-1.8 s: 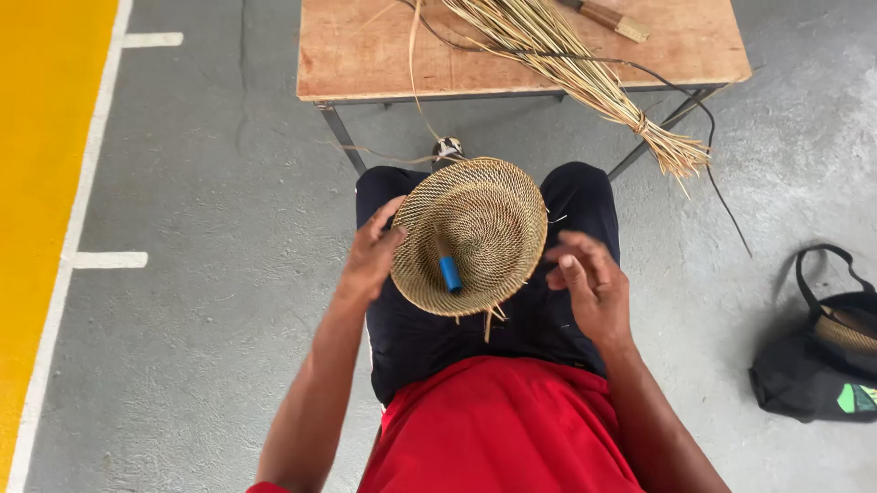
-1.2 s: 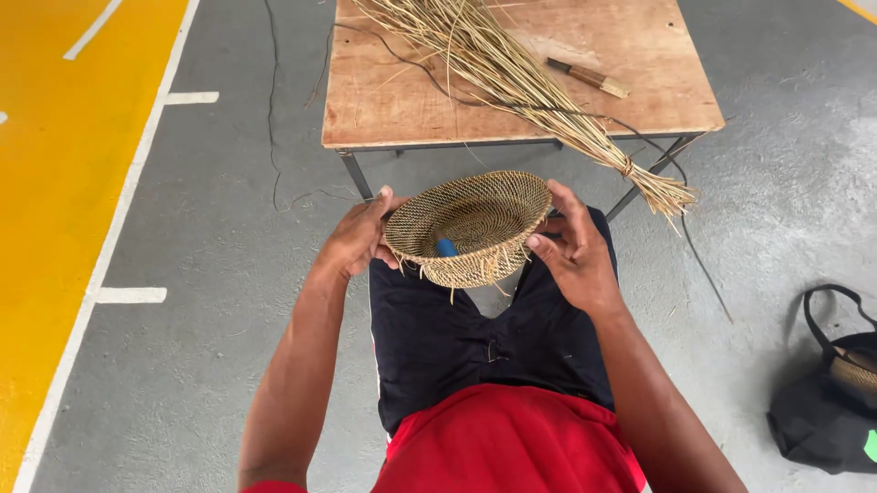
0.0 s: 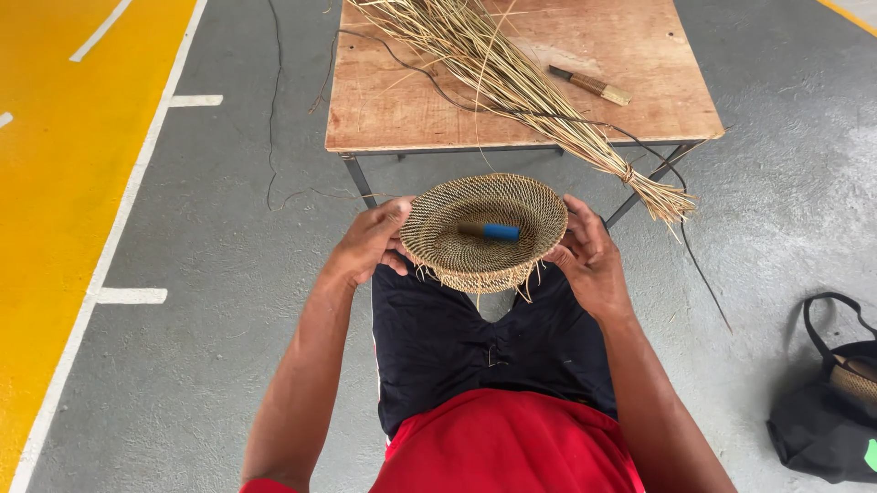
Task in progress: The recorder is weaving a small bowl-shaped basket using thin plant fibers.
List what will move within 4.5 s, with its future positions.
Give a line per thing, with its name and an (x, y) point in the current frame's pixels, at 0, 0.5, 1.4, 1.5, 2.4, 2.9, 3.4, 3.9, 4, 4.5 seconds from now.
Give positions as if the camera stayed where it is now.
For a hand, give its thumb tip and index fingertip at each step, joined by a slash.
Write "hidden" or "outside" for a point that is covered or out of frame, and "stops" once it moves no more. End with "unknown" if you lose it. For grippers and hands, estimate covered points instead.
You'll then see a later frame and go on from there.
woven bowl-shaped basket: (484, 233) (490, 263) (500, 313) (500, 317) (493, 330) stops
blue-handled awl: (491, 231) (498, 255) (508, 338) (507, 343) (500, 353) stops
short pale weaving fiber: (477, 96) (490, 111) (498, 279) (503, 314) (479, 373) (493, 370) (545, 266) (550, 246) (557, 241) (541, 261)
long dark core fiber: (302, 192) (332, 179) (325, 198) (338, 200) (285, 216) (268, 213) (262, 215) (262, 226) (266, 230) (255, 224)
left hand: (406, 203)/(416, 202) (428, 258)/(423, 234) (437, 322)/(431, 292) (436, 323)/(430, 297) (491, 271)/(486, 266) (489, 274)/(487, 266) (487, 271)/(480, 266) stops
right hand: (546, 248)/(567, 198) (557, 251)/(562, 236) (543, 263)/(548, 256) (541, 263)/(543, 254) (523, 277)/(529, 272) (513, 281)/(524, 260) (566, 225)/(587, 207) (543, 235)/(545, 226) (548, 230)/(548, 222) (524, 245)/(519, 246)

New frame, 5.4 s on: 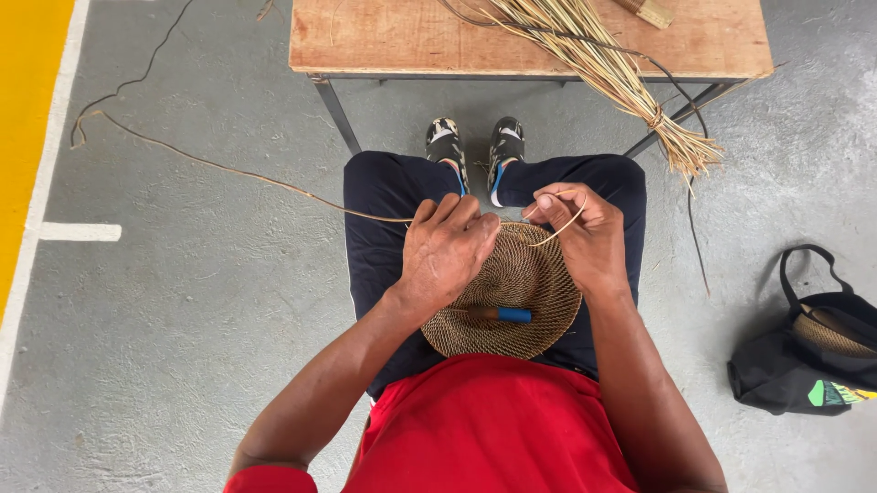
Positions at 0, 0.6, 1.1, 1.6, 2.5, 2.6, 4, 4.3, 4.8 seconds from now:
short pale weaving fiber: (570, 220) (571, 216) (566, 208) (550, 190) (553, 188) (552, 188) (502, 257) (494, 272) (595, 208)
long dark core fiber: (219, 166) (223, 172) (224, 172) (210, 173) (223, 167) (224, 167) (235, 186) (232, 185) (242, 195)
right hand: (543, 199)/(539, 197) (531, 209)/(533, 197) (522, 214)/(526, 191) (517, 213)/(513, 221) (519, 212)/(512, 220) (519, 213)/(511, 220) (489, 310)/(483, 304) (467, 332)/(462, 322) (586, 225)/(594, 213)

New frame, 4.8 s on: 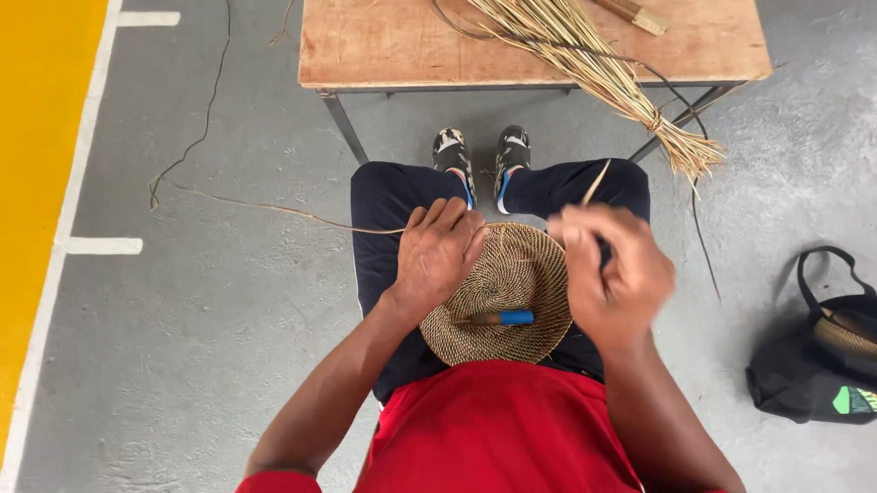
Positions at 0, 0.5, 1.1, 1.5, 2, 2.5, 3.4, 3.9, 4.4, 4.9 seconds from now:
blue-handled awl: (503, 318) (501, 317) (500, 316) (499, 318) (497, 316) (499, 316) (500, 314) (499, 314) (469, 322) (490, 318)
short pale weaving fiber: (581, 205) (541, 200) (538, 199) (538, 197) (525, 200) (525, 195) (519, 196) (530, 176) (497, 227) (489, 258)
long dark core fiber: (247, 203) (236, 208) (237, 209) (240, 211) (238, 213) (236, 208) (298, 196) (248, 215) (252, 217) (241, 229)
left hand: (485, 233)/(476, 224) (482, 236)/(472, 228) (482, 237)/(472, 229) (484, 238)/(471, 233) (481, 240)/(470, 234) (465, 244)/(454, 235) (478, 232)/(475, 222) (479, 228)/(467, 228) (484, 227)/(465, 230) (475, 228)/(461, 231)
right hand: (573, 223)/(580, 210) (528, 192)/(525, 183) (506, 215)/(502, 215) (505, 214)/(499, 221) (503, 214)/(495, 222) (512, 232)/(504, 219) (508, 236)/(494, 220) (491, 232)/(496, 225) (482, 288)/(477, 280) (508, 274)/(503, 270)

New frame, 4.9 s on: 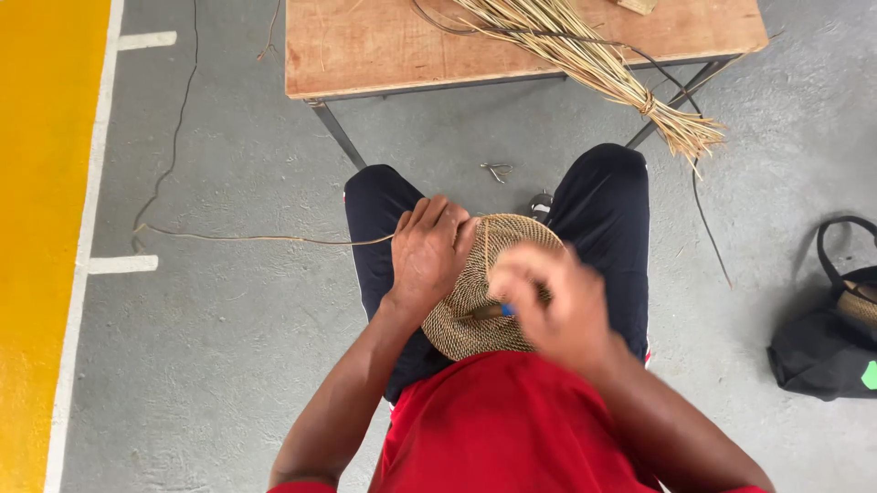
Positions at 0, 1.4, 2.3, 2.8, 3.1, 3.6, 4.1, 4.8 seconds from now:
short pale weaving fiber: (486, 253) (527, 215) (506, 195) (507, 192) (504, 180) (494, 191) (483, 228) (499, 229)
right hand: (507, 269)/(501, 265) (493, 206)/(490, 201) (522, 203)/(517, 196) (508, 221)/(509, 210) (487, 244)/(486, 232) (491, 253)/(491, 248) (489, 275)/(489, 273) (496, 209)/(489, 197)

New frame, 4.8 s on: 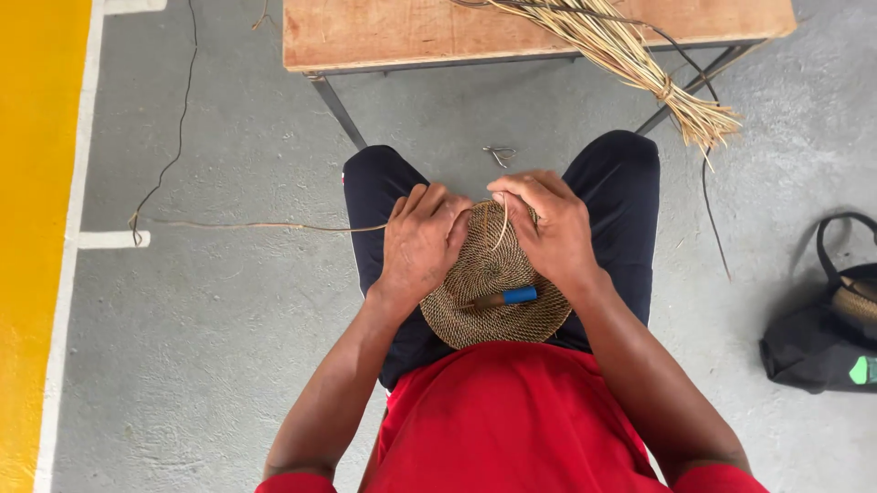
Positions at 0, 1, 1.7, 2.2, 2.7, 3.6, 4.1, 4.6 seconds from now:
short pale weaving fiber: (504, 216) (512, 199) (500, 187) (507, 163) (478, 234) (514, 197) (512, 201) (518, 185)
long dark core fiber: (240, 226) (226, 223) (225, 222) (233, 222) (247, 223) (237, 229) (226, 226) (236, 193)
right hand: (502, 196)/(495, 183) (489, 196)/(490, 206) (482, 192)/(481, 188) (481, 215)/(480, 208) (476, 283)/(472, 279) (491, 188)/(487, 178) (483, 198)/(483, 198) (498, 193)/(496, 201)

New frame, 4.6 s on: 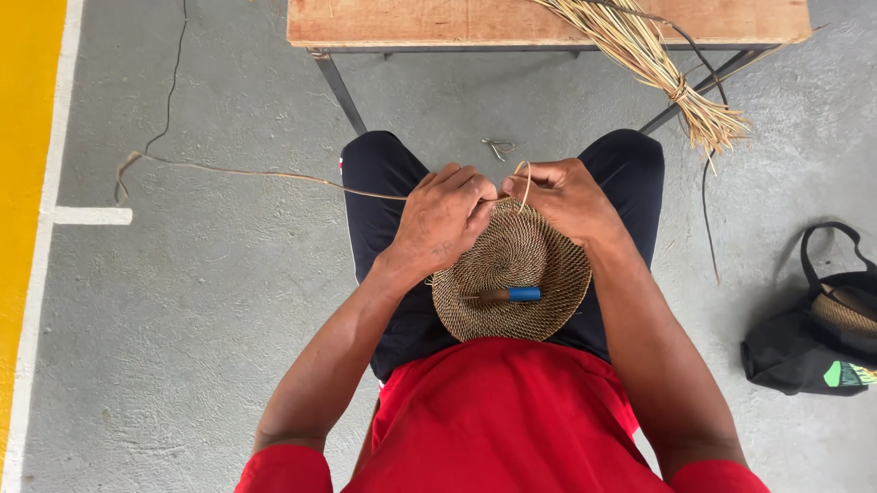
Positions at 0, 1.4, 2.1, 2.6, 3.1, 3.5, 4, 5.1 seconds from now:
woven bowl-shaped basket: (511, 271) (503, 269) (509, 270) (515, 274) (508, 273) (507, 276) (508, 270) (493, 263)
short pale weaving fiber: (528, 178) (540, 189) (541, 196) (550, 202) (546, 203) (545, 207) (541, 198) (521, 171)
long dark core fiber: (240, 171) (246, 141) (241, 228) (275, 290) (210, 298) (272, 283) (264, 270) (273, 258)
left hand: (488, 205)/(484, 206) (466, 191)/(450, 186) (488, 238)/(471, 241) (496, 243)/(480, 244) (482, 212)/(450, 225) (493, 212)/(454, 224) (498, 200)/(465, 211) (487, 187)/(481, 187)
right hand: (507, 185)/(505, 193) (514, 200)/(522, 193) (515, 201)/(524, 193) (514, 203)/(531, 194) (521, 207)/(520, 200) (522, 207)/(518, 200) (517, 205)/(516, 195) (515, 225)/(515, 212)

